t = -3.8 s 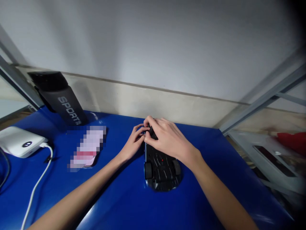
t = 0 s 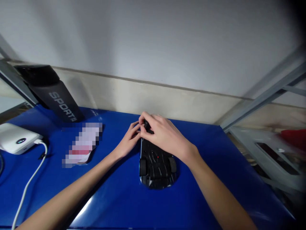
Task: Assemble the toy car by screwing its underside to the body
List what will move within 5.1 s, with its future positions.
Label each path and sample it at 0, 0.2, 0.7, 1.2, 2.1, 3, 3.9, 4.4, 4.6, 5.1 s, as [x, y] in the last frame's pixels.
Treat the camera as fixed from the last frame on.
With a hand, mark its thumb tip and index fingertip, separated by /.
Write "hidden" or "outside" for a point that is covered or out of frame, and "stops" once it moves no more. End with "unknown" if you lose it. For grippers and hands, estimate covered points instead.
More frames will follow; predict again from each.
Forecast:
small black-handled screwdriver: [147, 127] [147, 126] [163, 121] [167, 126] [164, 127] [164, 128] [163, 128] [162, 129] [162, 127] [155, 123]
left hand: [144, 131]/[147, 126] [144, 131]/[147, 126] [144, 132]/[148, 126] [144, 145]/[144, 143] [143, 143]/[143, 144] [142, 142]/[140, 144] [144, 144]/[143, 143] [145, 144]/[144, 145] [143, 138]/[143, 139] [143, 133]/[138, 122]
right hand: [144, 127]/[144, 127] [143, 127]/[143, 128] [156, 121]/[154, 124] [174, 125]/[169, 124] [174, 127]/[169, 127] [174, 127]/[168, 127] [172, 128]/[167, 128] [173, 127]/[167, 128] [171, 127]/[167, 127] [149, 123]/[148, 127]

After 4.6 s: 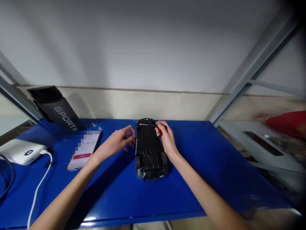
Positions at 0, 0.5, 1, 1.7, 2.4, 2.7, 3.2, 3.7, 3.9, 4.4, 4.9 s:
small black-handled screwdriver: [152, 125] [143, 121] [138, 125] [138, 126] [139, 128] [139, 128] [139, 128] [138, 127] [139, 129] [140, 125] [139, 127]
left hand: [136, 136]/[137, 138] [137, 133]/[132, 125] stops
right hand: [159, 124]/[156, 125] [138, 122]/[139, 125] [134, 128]/[135, 129] [134, 128]/[136, 130] [134, 127]/[136, 130] [136, 127]/[136, 129] [136, 129]/[134, 128] [136, 129]/[134, 128] [134, 130]/[134, 129] [136, 128]/[138, 128] [137, 130]/[135, 129]

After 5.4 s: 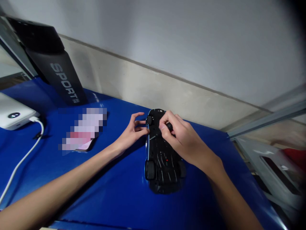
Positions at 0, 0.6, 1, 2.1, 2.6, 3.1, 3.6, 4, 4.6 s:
right hand: [164, 126]/[163, 130] [159, 125]/[161, 129] [163, 126]/[163, 127] [161, 126]/[159, 127] [159, 126]/[158, 125] [161, 126]/[159, 127] [161, 125]/[160, 127] [162, 127]/[160, 126] [160, 129]/[157, 127]

